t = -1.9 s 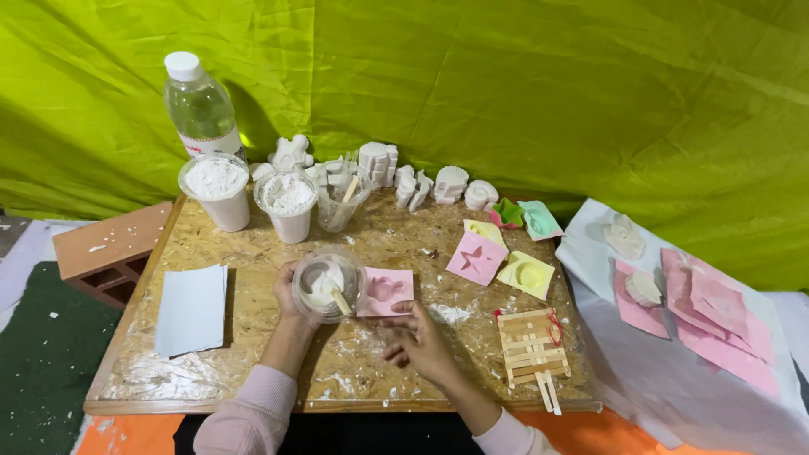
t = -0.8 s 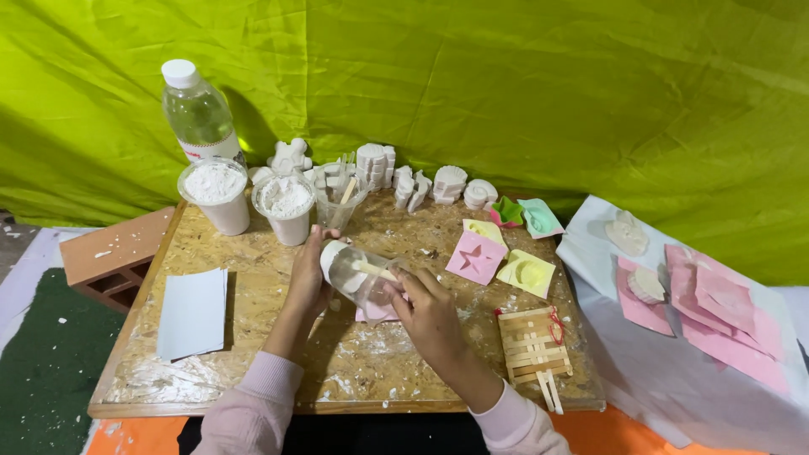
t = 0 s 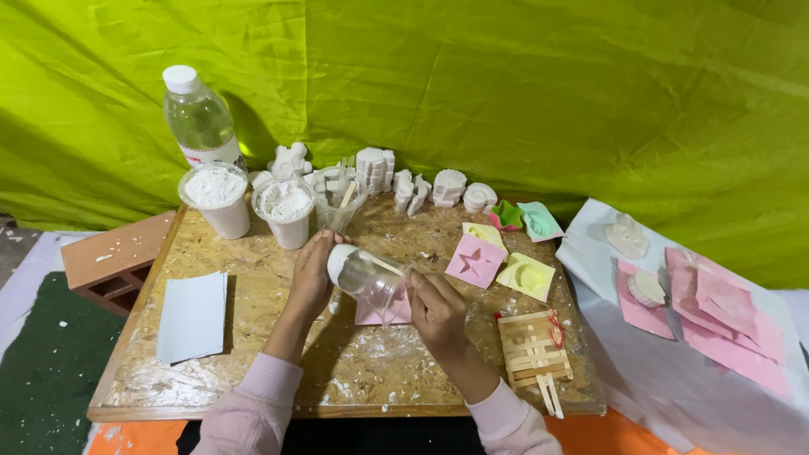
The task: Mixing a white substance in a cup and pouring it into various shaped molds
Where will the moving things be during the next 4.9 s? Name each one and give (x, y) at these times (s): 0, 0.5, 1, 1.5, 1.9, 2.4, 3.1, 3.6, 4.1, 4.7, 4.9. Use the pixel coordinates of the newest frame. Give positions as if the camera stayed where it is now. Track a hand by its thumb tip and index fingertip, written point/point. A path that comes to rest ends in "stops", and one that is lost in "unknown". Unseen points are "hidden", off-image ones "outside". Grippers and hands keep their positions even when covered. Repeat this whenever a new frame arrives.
clear plastic mixing cup: (369, 278) (379, 272) (382, 265) (382, 262) (383, 263) (377, 267) (381, 270) (383, 273) (386, 271) stops
wooden stirring stick: (387, 267) (398, 268) (402, 273) (401, 273) (403, 267) (405, 261) (400, 277) (407, 275) (408, 277) (407, 276) (408, 263)
left hand: (329, 231)/(341, 241) (344, 223)/(350, 228) (344, 208)/(347, 210) (348, 231)/(338, 226) (352, 238)/(339, 225) (343, 240)/(338, 226) (346, 242)/(343, 225) (348, 241)/(345, 228) (353, 244)/(343, 226) (345, 240)/(336, 225) (339, 234)/(344, 220)
right hand: (410, 276)/(404, 278) (415, 275)/(415, 286) (406, 276)/(397, 269) (407, 276)/(398, 272) (418, 271)/(405, 267) (423, 269)/(414, 261) (405, 282)/(399, 278) (405, 276)/(400, 269) (410, 277)/(404, 275) (413, 278)/(404, 277) (427, 274)/(419, 268)

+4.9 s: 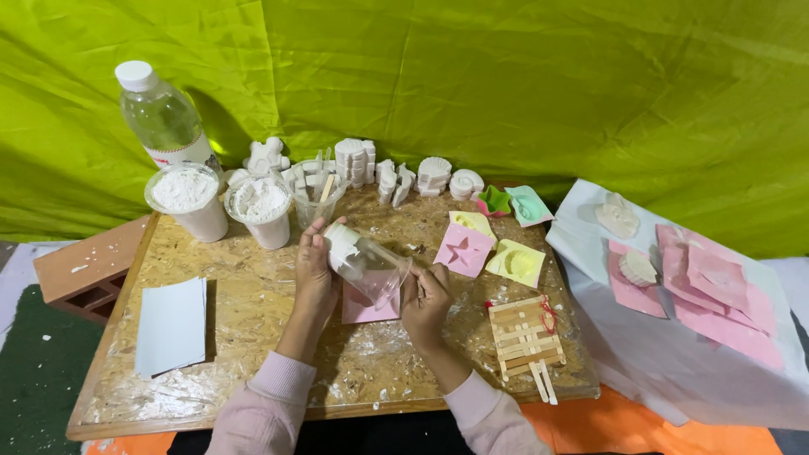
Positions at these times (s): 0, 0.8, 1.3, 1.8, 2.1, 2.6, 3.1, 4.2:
wooden stirring stick: (389, 259) (381, 272) (379, 269) (382, 266) (378, 272) (380, 276) (381, 278) (389, 291)
left hand: (315, 234)/(321, 219) (317, 240)/(334, 218) (320, 234)/(339, 231) (325, 230)/(343, 229) (323, 230)/(337, 224) stops
right hand: (410, 269)/(400, 265) (393, 275)/(386, 275) (399, 272)/(399, 276) (391, 268)/(395, 281) (396, 273)/(398, 282) (410, 278)/(404, 275) (409, 287)/(402, 280) (425, 292)/(413, 290)

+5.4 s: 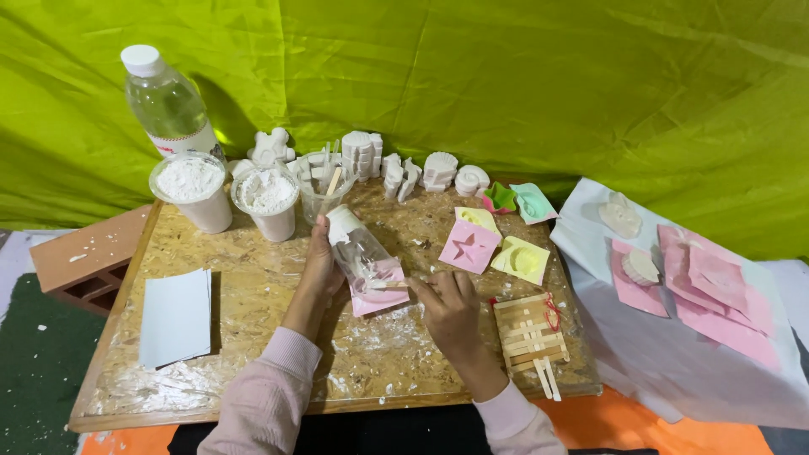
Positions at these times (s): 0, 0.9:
wooden stirring stick: (389, 286) (371, 269)
right hand: (426, 282)/(416, 283) (388, 276)/(388, 277)

